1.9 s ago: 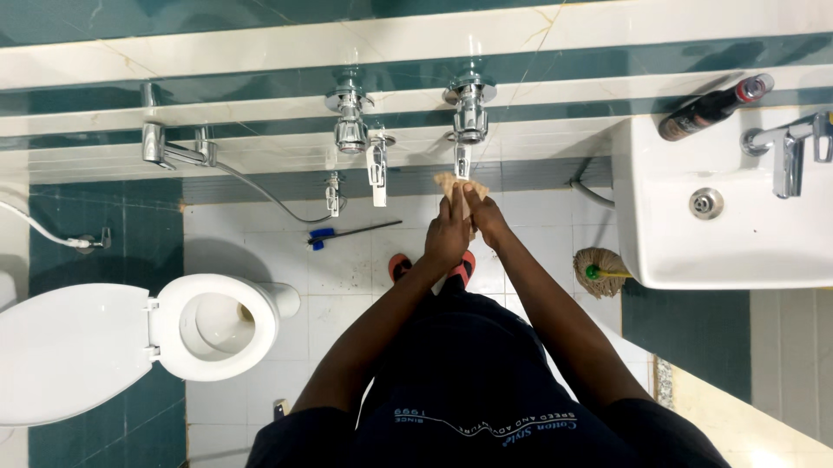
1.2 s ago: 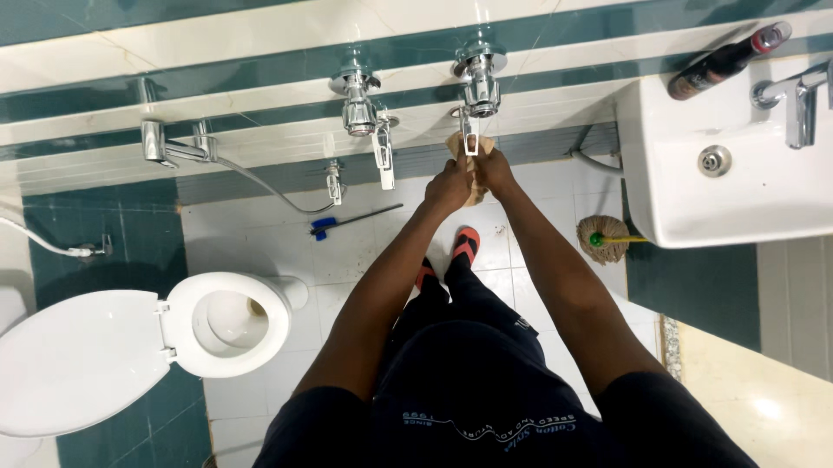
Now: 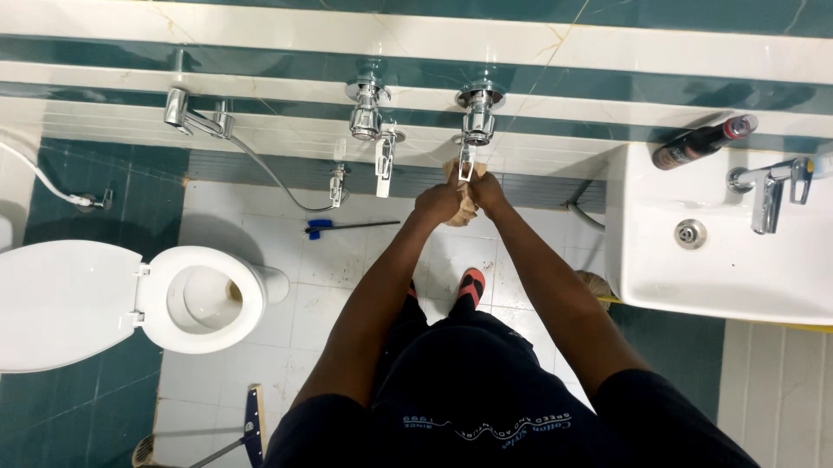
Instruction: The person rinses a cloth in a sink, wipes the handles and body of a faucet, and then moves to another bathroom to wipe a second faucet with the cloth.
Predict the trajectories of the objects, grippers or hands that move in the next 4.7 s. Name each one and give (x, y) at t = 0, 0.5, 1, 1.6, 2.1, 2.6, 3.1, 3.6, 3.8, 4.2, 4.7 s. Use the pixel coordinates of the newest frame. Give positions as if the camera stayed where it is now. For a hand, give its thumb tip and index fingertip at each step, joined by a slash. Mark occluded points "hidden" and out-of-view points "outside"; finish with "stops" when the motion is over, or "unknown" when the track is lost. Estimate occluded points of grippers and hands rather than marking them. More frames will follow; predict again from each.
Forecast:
beige cloth: (465, 196) (463, 203) (467, 219) (468, 179) (470, 169) (459, 196) (461, 210) (407, 223) (386, 173) (391, 152) (389, 151)
left hand: (462, 193)/(455, 161) (463, 193)/(453, 159) (463, 216)/(456, 194) (477, 152)/(466, 137) (468, 191)/(464, 160) (458, 222)/(455, 191) (456, 225)/(453, 205) (399, 229)/(392, 214) (370, 177)/(364, 158) (395, 157)/(376, 131) (386, 184)/(372, 132)
right hand: (467, 164)/(467, 187) (462, 166)/(465, 179) (468, 190)/(470, 201) (475, 148)/(467, 156) (472, 186)/(470, 175) (468, 203)/(468, 189) (463, 214)/(467, 194) (418, 209)/(431, 192) (397, 170)/(417, 151) (389, 139)/(391, 150) (389, 154)/(393, 161)

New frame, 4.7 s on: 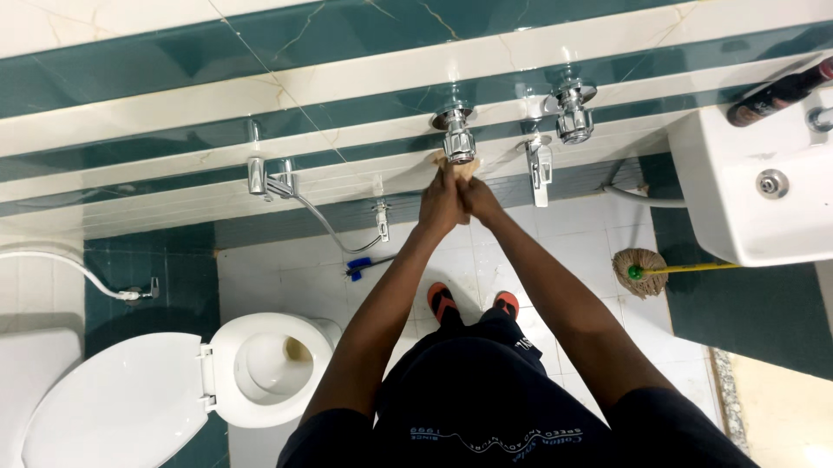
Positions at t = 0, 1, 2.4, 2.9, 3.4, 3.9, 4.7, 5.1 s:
beige cloth: (459, 178) (463, 213) (465, 231) (457, 184) (460, 168) (464, 171) (464, 205) (462, 216)
left hand: (467, 210)/(445, 163) (458, 201)/(446, 180) (463, 227)/(452, 225) (467, 202)/(438, 164) (467, 179)/(451, 163) (469, 185)/(458, 165) (473, 239)/(453, 208) (460, 196)/(451, 174)
right hand: (459, 181)/(460, 187) (460, 191)/(459, 187) (471, 215)/(470, 224) (462, 181)/(504, 155) (459, 174)/(458, 168) (466, 168)/(460, 163) (469, 212)/(464, 205) (462, 183)/(467, 181)

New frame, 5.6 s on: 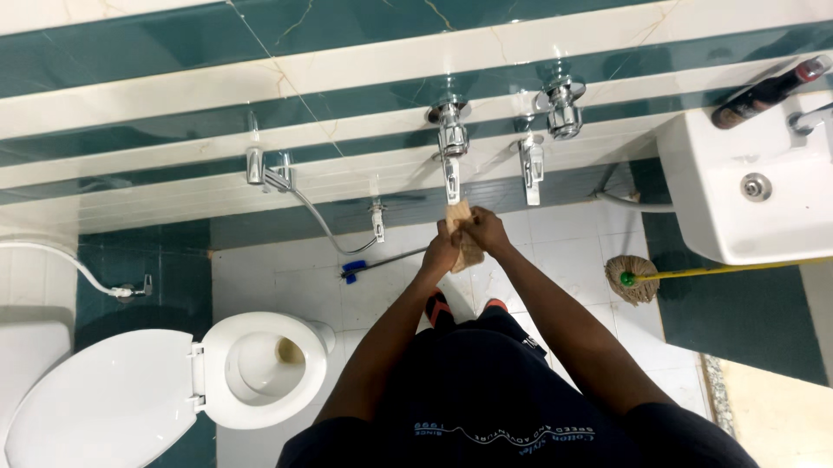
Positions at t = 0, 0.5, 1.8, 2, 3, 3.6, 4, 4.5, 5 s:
beige cloth: (462, 233) (460, 144) (456, 158) (459, 148) (460, 150) (460, 143) (460, 149) (510, 219) (570, 130)
left hand: (461, 231)/(448, 222) (469, 165)/(426, 126) (460, 153)/(437, 124) (461, 164)/(438, 132) (459, 178)/(436, 133) (456, 164)/(433, 118) (457, 162)/(435, 115) (516, 226)/(491, 188) (583, 135)/(558, 101)
right hand: (460, 216)/(466, 216) (482, 130)/(504, 115) (461, 118)/(449, 135) (462, 127)/(455, 129) (462, 137)/(469, 129) (460, 120)/(464, 122) (462, 116)/(463, 123) (503, 190)/(510, 177) (576, 108)/(559, 141)

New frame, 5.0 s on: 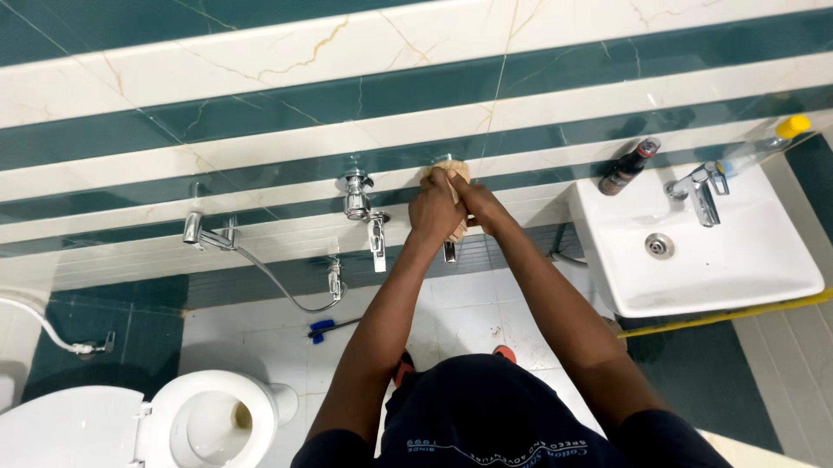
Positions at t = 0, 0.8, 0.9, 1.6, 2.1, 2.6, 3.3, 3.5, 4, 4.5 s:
beige cloth: (453, 191) (454, 188) (456, 189) (455, 199) (460, 250) (445, 209) (452, 230) (451, 223) (453, 252) (451, 261)
left hand: (459, 195)/(436, 168) (455, 207)/(439, 188) (457, 207)/(441, 188) (462, 200)/(437, 170) (462, 256)/(439, 237) (458, 244)/(439, 205) (452, 244)/(445, 210) (455, 244)/(444, 209) (455, 268)/(443, 236) (451, 267)/(442, 237)
right hand: (453, 173)/(455, 200) (459, 176)/(451, 191) (461, 184)/(455, 191) (456, 166)/(453, 193) (453, 230)/(455, 233) (451, 217)/(452, 219) (456, 222)/(454, 228) (455, 221)/(453, 222) (455, 238)/(454, 243) (450, 240)/(456, 245)

